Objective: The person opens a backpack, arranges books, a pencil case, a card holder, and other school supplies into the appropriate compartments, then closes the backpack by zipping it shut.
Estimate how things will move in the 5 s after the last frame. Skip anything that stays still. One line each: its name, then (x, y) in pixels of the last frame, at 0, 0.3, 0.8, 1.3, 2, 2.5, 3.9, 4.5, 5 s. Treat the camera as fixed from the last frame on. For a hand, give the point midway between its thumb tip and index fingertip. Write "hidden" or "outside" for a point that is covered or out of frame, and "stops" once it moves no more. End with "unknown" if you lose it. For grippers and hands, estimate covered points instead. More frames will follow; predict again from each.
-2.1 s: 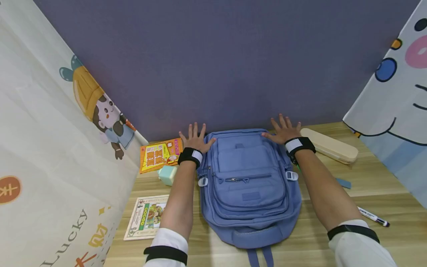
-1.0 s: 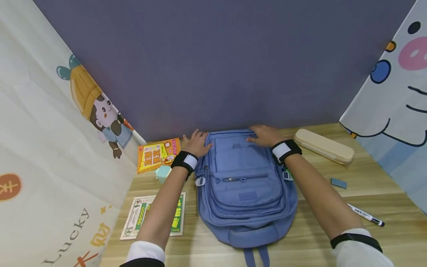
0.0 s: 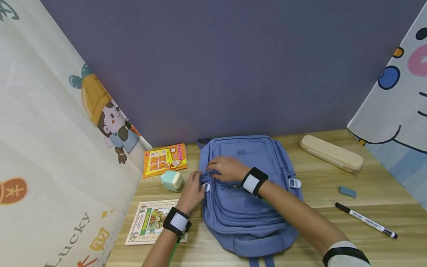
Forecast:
left hand: (204, 179) (201, 186) (203, 188) (204, 188) (202, 186) (214, 168) (289, 192) unknown
right hand: (211, 175) (207, 184) (210, 188) (213, 179) (226, 172) (293, 162) (297, 181) (307, 207) (304, 219)

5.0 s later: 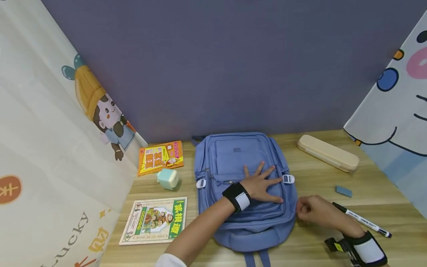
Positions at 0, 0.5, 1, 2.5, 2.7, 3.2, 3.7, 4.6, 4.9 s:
left hand: (287, 191) (287, 190) (278, 198) (256, 234) (245, 233) (228, 230) (226, 230) (201, 216) (194, 204)
right hand: (302, 218) (289, 229) (275, 235) (276, 225) (278, 225) (276, 223) (259, 227) (263, 213) (265, 210)

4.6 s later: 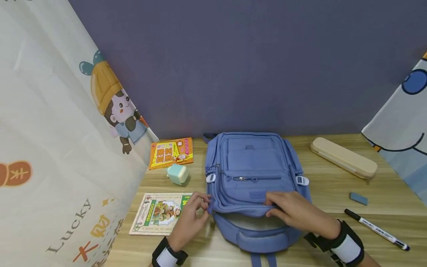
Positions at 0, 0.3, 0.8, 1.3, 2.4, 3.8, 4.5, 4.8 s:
orange book: (171, 153) (171, 153) (171, 153) (171, 153) (171, 153) (178, 152) (177, 146) (180, 137)
left hand: (208, 213) (202, 201) (207, 183) (206, 176) (167, 140) (162, 155) (165, 142) (167, 131)
right hand: (271, 215) (273, 212) (276, 204) (280, 203) (281, 198) (278, 200) (278, 200) (280, 197)

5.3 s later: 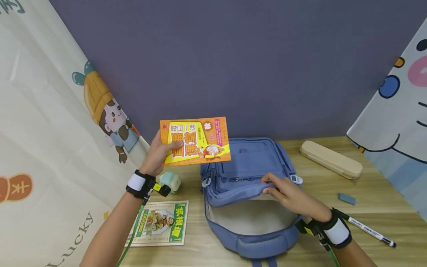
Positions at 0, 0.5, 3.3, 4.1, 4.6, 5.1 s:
orange book: (195, 141) (240, 202) (240, 192) stops
left hand: (179, 135) (219, 176) (236, 180) (231, 186) (215, 203) (162, 187)
right hand: (264, 190) (263, 182) (260, 179) (259, 179) (258, 180) (257, 182)

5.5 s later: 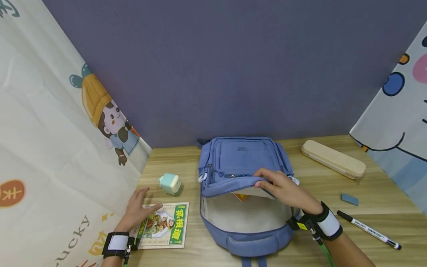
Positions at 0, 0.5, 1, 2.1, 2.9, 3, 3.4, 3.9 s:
green and cream book: (157, 225) (157, 225) (155, 220) (159, 222) (167, 224) (166, 220) (185, 224) (231, 228)
left hand: (155, 198) (154, 203) (142, 202) (147, 212) (156, 208) (155, 205) (177, 204) (222, 208)

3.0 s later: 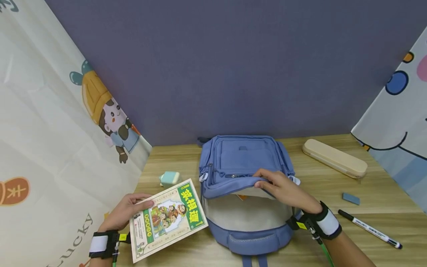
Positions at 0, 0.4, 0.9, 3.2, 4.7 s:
green and cream book: (167, 220) (187, 224) (233, 227) hidden hidden
left hand: (156, 204) (178, 203) (223, 207) unknown
right hand: (256, 185) (256, 183) (257, 181) (256, 191) (298, 179)

